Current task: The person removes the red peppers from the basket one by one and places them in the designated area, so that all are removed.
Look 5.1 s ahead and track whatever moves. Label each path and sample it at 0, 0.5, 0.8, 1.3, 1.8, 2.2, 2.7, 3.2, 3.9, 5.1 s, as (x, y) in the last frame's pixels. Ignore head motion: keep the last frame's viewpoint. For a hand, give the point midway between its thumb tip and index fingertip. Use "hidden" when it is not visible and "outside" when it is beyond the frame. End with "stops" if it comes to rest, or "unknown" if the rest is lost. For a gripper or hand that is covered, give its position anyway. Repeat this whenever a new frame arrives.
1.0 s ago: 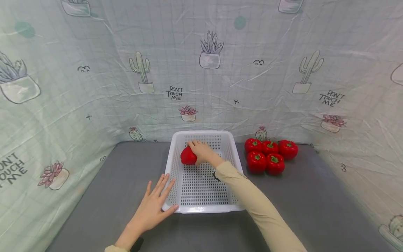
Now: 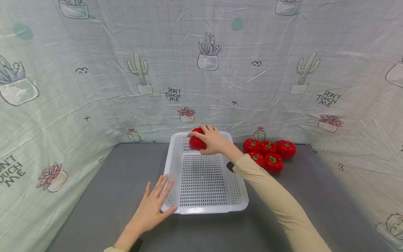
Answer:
red bell pepper: (198, 139) (208, 139) (215, 141) (228, 145) (241, 148) (256, 149) (273, 147) (285, 149) (292, 153) (291, 162)
right hand: (193, 143) (202, 145) (207, 147) (225, 145) (238, 150) (253, 149) (270, 149) (280, 150) (287, 153) (288, 164)

